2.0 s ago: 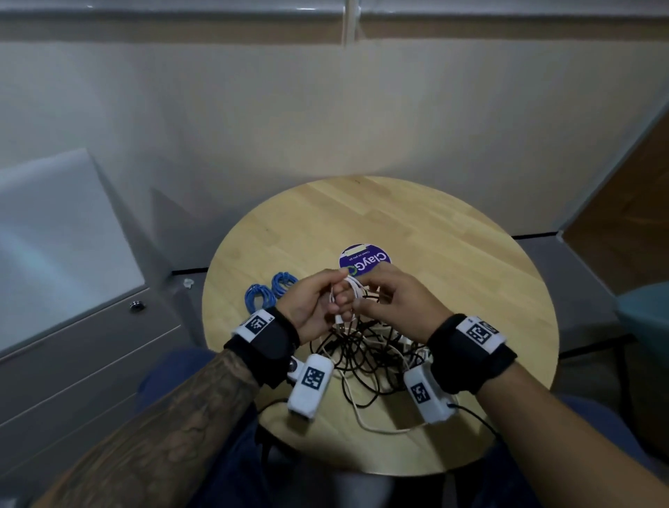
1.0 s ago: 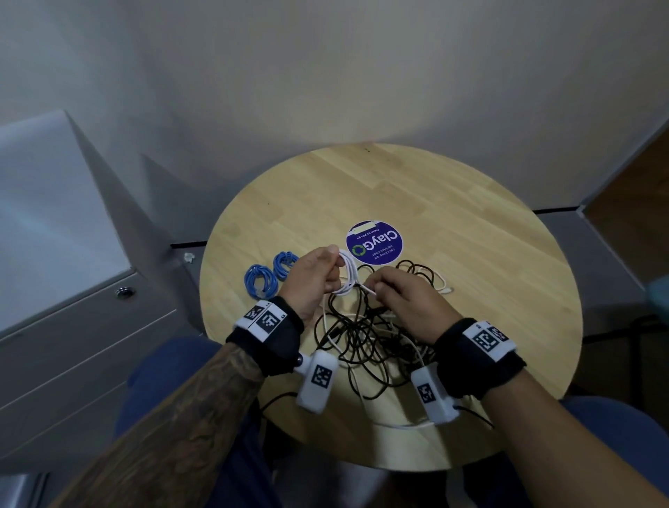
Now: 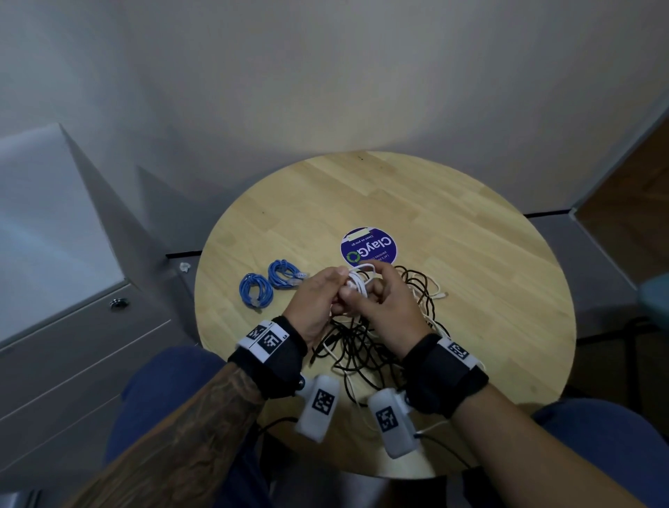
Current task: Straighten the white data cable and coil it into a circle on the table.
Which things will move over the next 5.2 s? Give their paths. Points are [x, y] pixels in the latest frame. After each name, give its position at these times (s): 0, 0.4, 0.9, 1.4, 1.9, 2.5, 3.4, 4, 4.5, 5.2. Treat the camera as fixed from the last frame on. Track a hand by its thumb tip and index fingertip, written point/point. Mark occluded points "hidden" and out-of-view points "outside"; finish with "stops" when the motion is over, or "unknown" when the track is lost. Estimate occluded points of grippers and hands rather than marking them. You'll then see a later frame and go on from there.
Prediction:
white data cable: [360, 280] [348, 288] [350, 300] [361, 309] [361, 303] [356, 293] [350, 279] [328, 245] [333, 258] [325, 260]
white data cable: [350, 388] [350, 388] [350, 388] [350, 388] [350, 388] [350, 388] [350, 388] [350, 388] [350, 388] [349, 354]
tangle of black cables: [364, 344] [364, 344] [364, 344] [364, 344] [364, 344] [364, 344] [364, 344] [364, 344] [364, 344] [368, 328]
left hand: [345, 268]/[359, 280] [351, 275]/[358, 276] [360, 273]/[362, 290] [370, 295]/[373, 298] [355, 287]/[364, 291] [350, 280]/[360, 273] [344, 260]/[346, 250] [321, 229]/[322, 229] [329, 250]/[334, 247] [348, 241]/[341, 250]
right hand: [344, 294]/[356, 268] [360, 280]/[355, 272] [365, 273]/[352, 269] [397, 249]/[382, 262] [394, 251]/[386, 260] [367, 277]/[357, 280] [363, 279]/[371, 291] [392, 256]/[391, 254] [391, 280]/[394, 267] [396, 305]/[392, 290]

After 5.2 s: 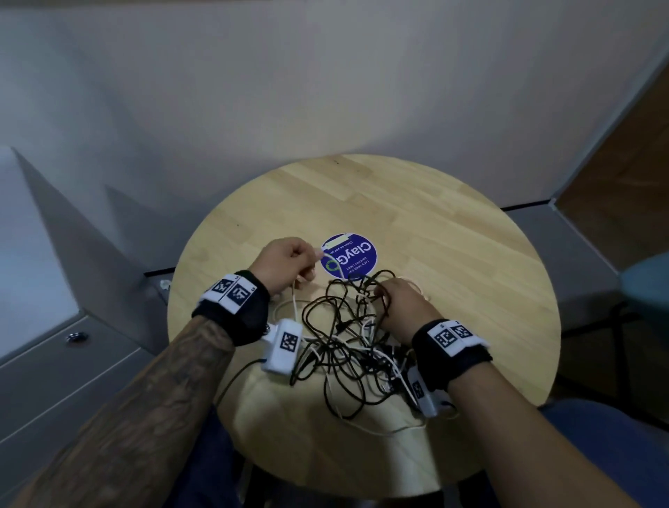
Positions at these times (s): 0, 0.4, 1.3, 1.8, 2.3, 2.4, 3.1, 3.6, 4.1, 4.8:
white data cable: [328, 372] [338, 200] [357, 195] [327, 233] [371, 227] [370, 222] [322, 270] [291, 286] [307, 281] [292, 272]
tangle of black cables: [350, 340] [349, 389] stops
left hand: [323, 252]/[316, 262] [307, 190]/[304, 203] [363, 306]/[363, 306] [335, 232]/[340, 234] [367, 316]/[381, 326] [358, 304]/[369, 321] [310, 279]/[320, 303] [271, 232]/[289, 228] [305, 274]/[316, 267] [284, 244]/[299, 236]
right hand: [379, 314]/[373, 298] [379, 251]/[363, 227] [391, 109]/[367, 123] [333, 265]/[335, 265] [405, 112]/[377, 131] [423, 83]/[392, 104] [334, 261]/[336, 268] [306, 334]/[297, 327] [340, 307]/[315, 288] [318, 340]/[312, 343]

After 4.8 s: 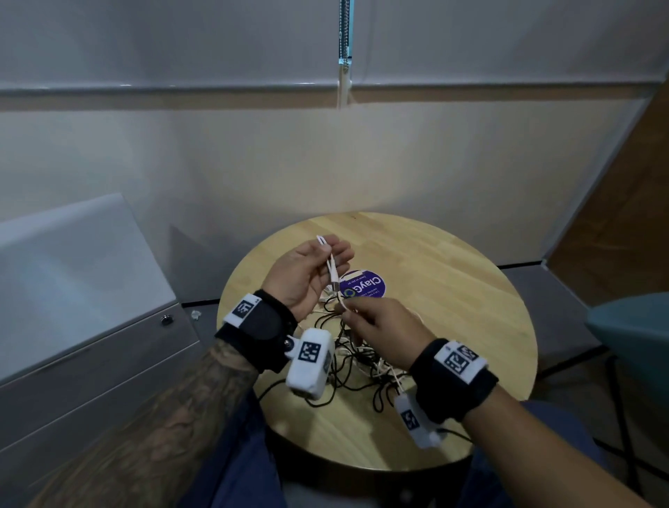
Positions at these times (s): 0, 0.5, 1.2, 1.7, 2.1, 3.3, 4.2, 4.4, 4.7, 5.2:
white data cable: [331, 266] [357, 282] [321, 266] [366, 272] [337, 269] [307, 242] [351, 302] [351, 312] stops
left hand: [328, 248]/[338, 243] [354, 279]/[369, 280] [314, 245]/[324, 242] [357, 278]/[374, 287] [331, 244]/[342, 238] [292, 225]/[304, 218] [349, 283]/[353, 301] [353, 298]/[356, 315] stops
right hand: [345, 313]/[340, 317] [371, 264]/[370, 272] [350, 305]/[364, 325] [382, 240]/[378, 247] [353, 286]/[345, 298] [354, 311]/[347, 325] [357, 307]/[376, 311] [360, 318]/[364, 323] [359, 322]/[357, 323] [356, 313]/[354, 320]

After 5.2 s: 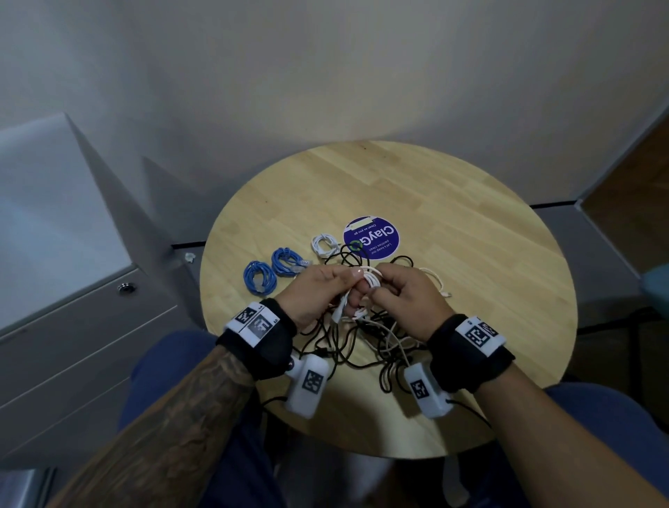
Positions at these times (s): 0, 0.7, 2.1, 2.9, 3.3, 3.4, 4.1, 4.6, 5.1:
white data cable: [361, 287] [358, 301] [362, 312] [362, 311] [377, 297] [375, 296] [359, 296] [366, 305] [367, 308]
left hand: [357, 270]/[365, 292] [350, 281]/[353, 284] [362, 291]/[357, 294] [364, 293]/[354, 291] [372, 286]/[381, 291] [370, 283]/[377, 289] [354, 286]/[363, 282] [365, 293]/[374, 271] [364, 287]/[367, 280]
right hand: [365, 287]/[362, 296] [375, 291]/[366, 288] [366, 289]/[365, 292] [364, 286]/[359, 286] [400, 247]/[395, 259] [400, 247]/[395, 258] [359, 289]/[357, 280] [368, 291]/[366, 302] [363, 296]/[368, 307]

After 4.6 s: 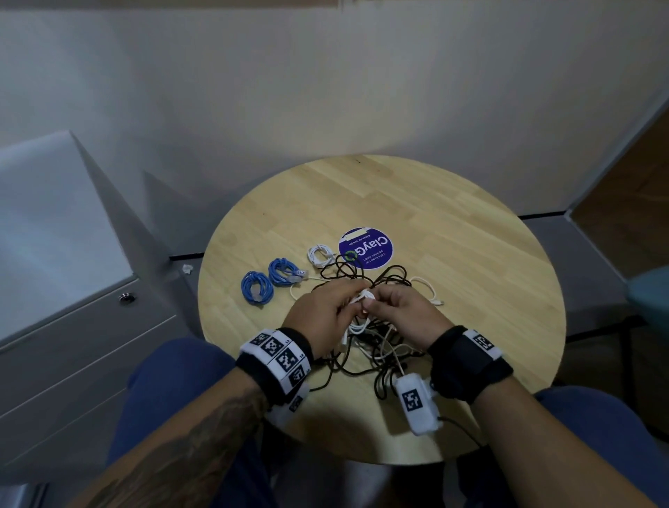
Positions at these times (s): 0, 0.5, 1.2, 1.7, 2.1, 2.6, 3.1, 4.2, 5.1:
white data cable: [360, 312] [359, 315] [358, 315] [352, 309] [354, 309] [335, 311] [282, 328] hidden hidden
white data cable: hidden hidden hidden hidden hidden hidden [340, 319] [372, 254] [424, 154]
tangle of black cables: [368, 335] [368, 335] [368, 335] [368, 335] [368, 335] [368, 335] [344, 325] [387, 310] [405, 305]
left hand: [358, 300]/[367, 278] [357, 294]/[360, 287] [357, 291]/[357, 293] [350, 289]/[350, 287] [348, 287]/[351, 293] [326, 295]/[326, 288] [277, 311]/[281, 306] [359, 223]/[360, 228] [403, 264]/[408, 271]
right hand: [362, 299]/[359, 309] [356, 303]/[362, 313] [365, 309]/[356, 315] [362, 298]/[349, 290] [365, 294]/[351, 291] [343, 301]/[331, 290] [360, 334]/[359, 329] [403, 285]/[405, 268] [429, 146]/[418, 161]

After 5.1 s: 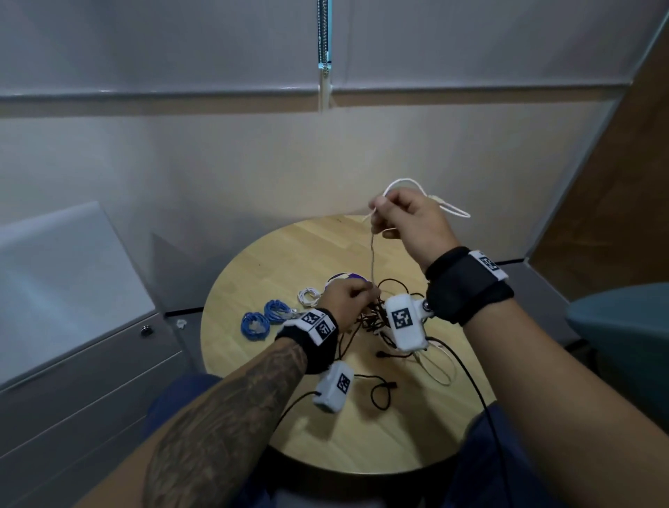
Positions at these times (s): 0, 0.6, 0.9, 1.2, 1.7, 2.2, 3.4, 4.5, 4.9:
white data cable: [378, 207] [380, 241] [385, 226] [390, 198] [349, 215] [358, 218] [368, 259] [355, 265] [330, 253]
tangle of black cables: [376, 319] [379, 315] [382, 333] [385, 339] [366, 347] stops
left hand: [374, 289]/[378, 295] [363, 274]/[369, 269] [378, 319]/[377, 307] [385, 311]/[370, 279] [348, 222]/[360, 222] [376, 287]/[384, 284] [342, 278]/[365, 281] [343, 267]/[356, 281] [325, 234]/[340, 231]
right hand: [379, 201]/[373, 211] [373, 244]/[375, 258] [389, 203]/[384, 215] [418, 147]/[410, 152] [362, 246]/[360, 252] [378, 190]/[369, 196] [388, 229]/[389, 237] [369, 239]/[364, 240] [351, 273]/[344, 282]

